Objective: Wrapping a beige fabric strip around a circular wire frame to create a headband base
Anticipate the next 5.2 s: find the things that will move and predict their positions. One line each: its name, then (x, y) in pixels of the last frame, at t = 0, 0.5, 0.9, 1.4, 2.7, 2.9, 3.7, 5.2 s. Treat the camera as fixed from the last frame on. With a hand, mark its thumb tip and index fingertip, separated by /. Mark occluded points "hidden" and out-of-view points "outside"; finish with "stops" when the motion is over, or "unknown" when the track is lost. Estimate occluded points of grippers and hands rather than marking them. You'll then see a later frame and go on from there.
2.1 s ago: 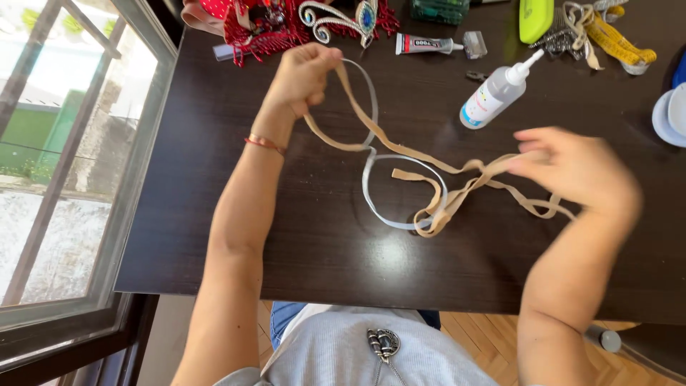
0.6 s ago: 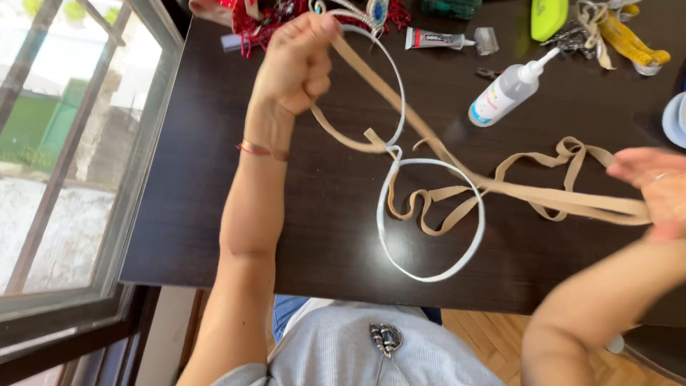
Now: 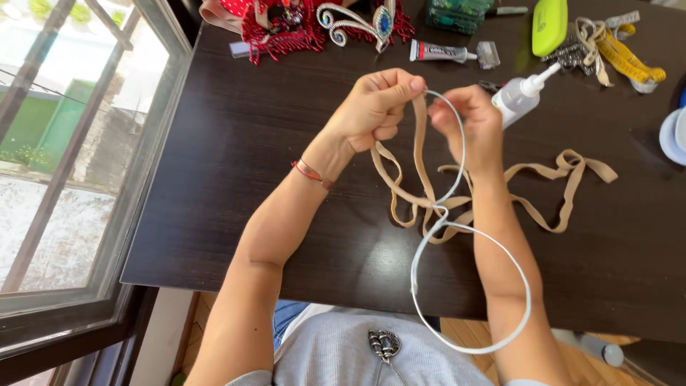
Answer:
white double-loop wire frame: (442, 211) (464, 215) (495, 175) (494, 46) (457, 201) (461, 203) (486, 81) (436, 122)
beige fabric strip: (422, 166) (431, 175) (432, 175) (433, 190) (425, 179) (427, 185) (464, 133) (447, 144)
left hand: (419, 81)/(411, 94) (399, 56)/(410, 92) (379, 56)/(398, 100) (441, 106)/(432, 59) (420, 88)/(414, 104) (423, 92)/(420, 107) (388, 73)/(394, 90) (375, 59)/(369, 73)
right hand: (440, 114)/(444, 106) (426, 106)/(430, 73) (436, 98)/(424, 106) (446, 114)/(432, 119) (440, 116)/(416, 82) (425, 111)/(416, 81) (424, 106)/(421, 110) (509, 115)/(508, 94)

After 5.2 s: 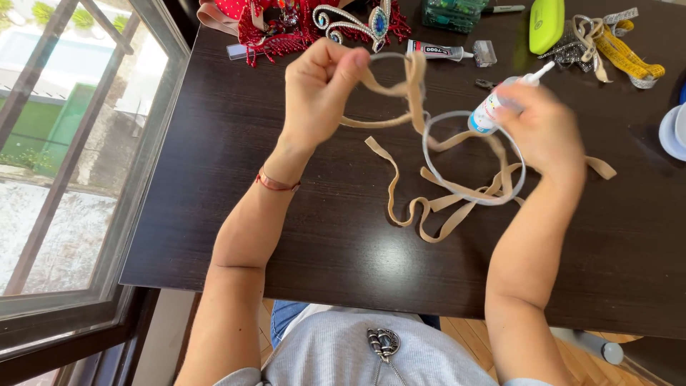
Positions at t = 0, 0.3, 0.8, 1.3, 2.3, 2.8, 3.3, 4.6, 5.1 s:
white double-loop wire frame: (427, 120) (429, 120) (407, 95) (357, 42) (446, 94) (425, 97) (484, 205) (457, 51) (442, 106)
beige fabric strip: (439, 142) (421, 122) (439, 121) (491, 160) (448, 85) (476, 136) (412, 158) (425, 171) (419, 150)
left hand: (364, 59)/(359, 72) (380, 64)/(374, 78) (380, 70)/(375, 75) (304, 24)/(298, 34) (313, 18)/(308, 35) (309, 16)/(306, 30) (419, 89)/(411, 100) (442, 151)/(448, 113) (403, 84)/(409, 79)
right hand: (501, 112)/(501, 91) (481, 107)/(543, 56) (460, 144)/(477, 121) (633, 227)/(637, 213) (528, 85)/(506, 82) (609, 93)/(653, 68) (419, 115)/(413, 79) (437, 138)/(427, 139) (447, 135)/(440, 92)

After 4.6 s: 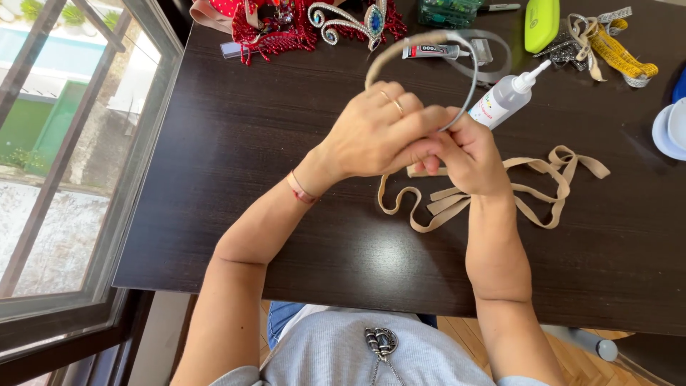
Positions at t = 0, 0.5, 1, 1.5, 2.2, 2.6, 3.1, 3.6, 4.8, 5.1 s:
white double-loop wire frame: (456, 48) (441, 103) (475, 184) (486, 199) (492, 36) (438, 75) (410, 124) (450, 137) (508, 161) (469, 20)
beige fabric strip: (423, 169) (418, 148) (427, 175) (438, 186) (467, 111) (465, 134) (501, 116) (411, 123) (457, 164) (442, 95)
left hand: (441, 150)/(447, 111) (402, 81)/(407, 77) (403, 75)/(405, 82) (402, 78)/(404, 94) (370, 77)/(364, 78) (428, 158)/(441, 128) (394, 108)/(379, 107) (364, 51)/(357, 70) (371, 67)/(384, 102) (410, 111)/(407, 98)
right hand: (435, 136)/(425, 137) (445, 133)/(438, 90) (459, 99)/(454, 78) (413, 108)/(411, 78) (411, 105)/(411, 115) (420, 152)/(408, 155) (575, 111)/(534, 82) (527, 72)/(515, 66) (417, 104)/(413, 104) (414, 126)/(413, 129)

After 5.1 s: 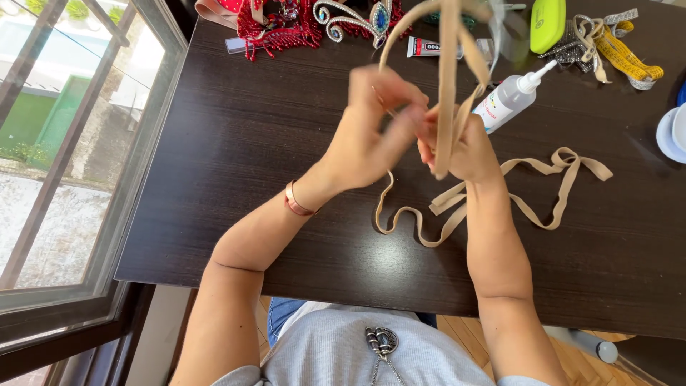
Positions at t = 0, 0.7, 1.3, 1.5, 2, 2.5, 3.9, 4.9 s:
white double-loop wire frame: (477, 21) (423, 123) (420, 82) (442, 111) (420, 85) (374, 39) (490, 178) (521, 154)
beige fabric strip: (448, 96) (472, 112) (396, 122) (412, 122) (436, 105) (441, 174) (405, 174) (378, 182)
left hand: (417, 112)/(414, 99) (405, 113)/(387, 111) (345, 34)/(341, 50) (388, 70)/(380, 84) (371, 63)/(363, 65) (316, 27)/(313, 42) (415, 85)/(405, 103) (392, 70)/(394, 98)
right hand: (420, 127)/(418, 131) (514, 121)/(507, 100) (662, 99)/(645, 90) (453, 106)/(498, 56) (470, 134)/(479, 128) (565, 212)/(541, 174) (426, 123)/(418, 77) (427, 99)/(417, 106)

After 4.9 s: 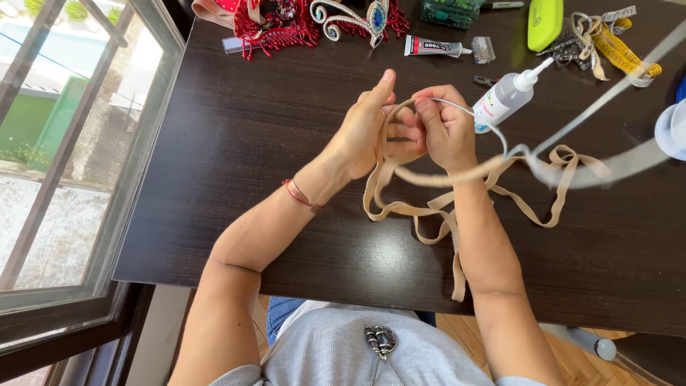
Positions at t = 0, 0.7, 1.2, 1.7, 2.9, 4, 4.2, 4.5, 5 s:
white double-loop wire frame: (519, 152) (453, 38) (458, 49) (491, 34) (459, 53) (448, 78) (488, 135) (497, 158) (495, 164)
beige fabric strip: (375, 182) (341, 78) (371, 151) (428, 151) (405, 212) (376, 174) (383, 178) (387, 175) (389, 187)
left hand: (388, 69)/(391, 97) (294, 70)/(300, 57) (417, 112)/(411, 115) (444, 295)/(417, 281) (423, 126)/(434, 111) (343, 31)/(350, 33) (384, 65)/(392, 67) (399, 78)/(406, 83) (399, 79)/(407, 87)
right hand: (424, 98)/(414, 105) (424, 104)/(423, 110) (423, 102)/(422, 110) (454, 86)/(450, 90) (429, 114)/(425, 124) (667, 92)/(655, 94) (495, 80)/(487, 74) (433, 109)/(399, 87) (404, 125)/(411, 73)

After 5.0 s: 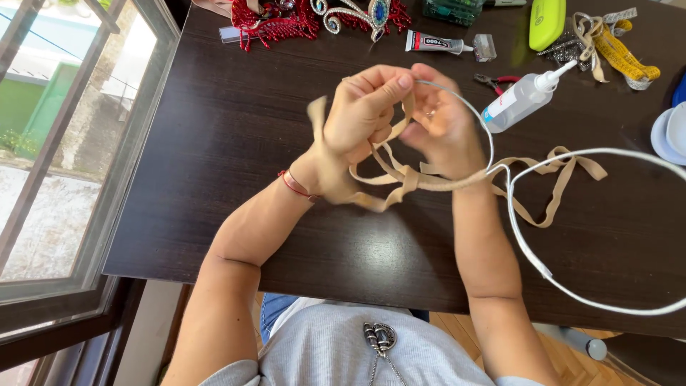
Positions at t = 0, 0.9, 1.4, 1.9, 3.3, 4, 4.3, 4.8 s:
white double-loop wire frame: (499, 167) (498, 180) (515, 179) (502, 11) (497, 177) (519, 165) (504, 14) (470, 111)
beige fabric strip: (391, 188) (414, 141) (413, 146) (387, 142) (418, 166) (433, 184) (440, 114) (432, 130)
left hand: (406, 77)/(413, 86) (411, 82)/(416, 89) (378, 55)/(391, 94) (387, 75)/(366, 33) (420, 87)/(426, 89) (369, 60)/(390, 95) (372, 65)/(373, 69) (428, 135)/(434, 125)
right hand: (409, 125)/(417, 72) (416, 113)/(423, 68) (417, 107)/(408, 109) (405, 111)/(402, 115) (435, 104)/(413, 77) (418, 102)/(411, 98) (414, 110)/(413, 104) (432, 130)/(422, 138)

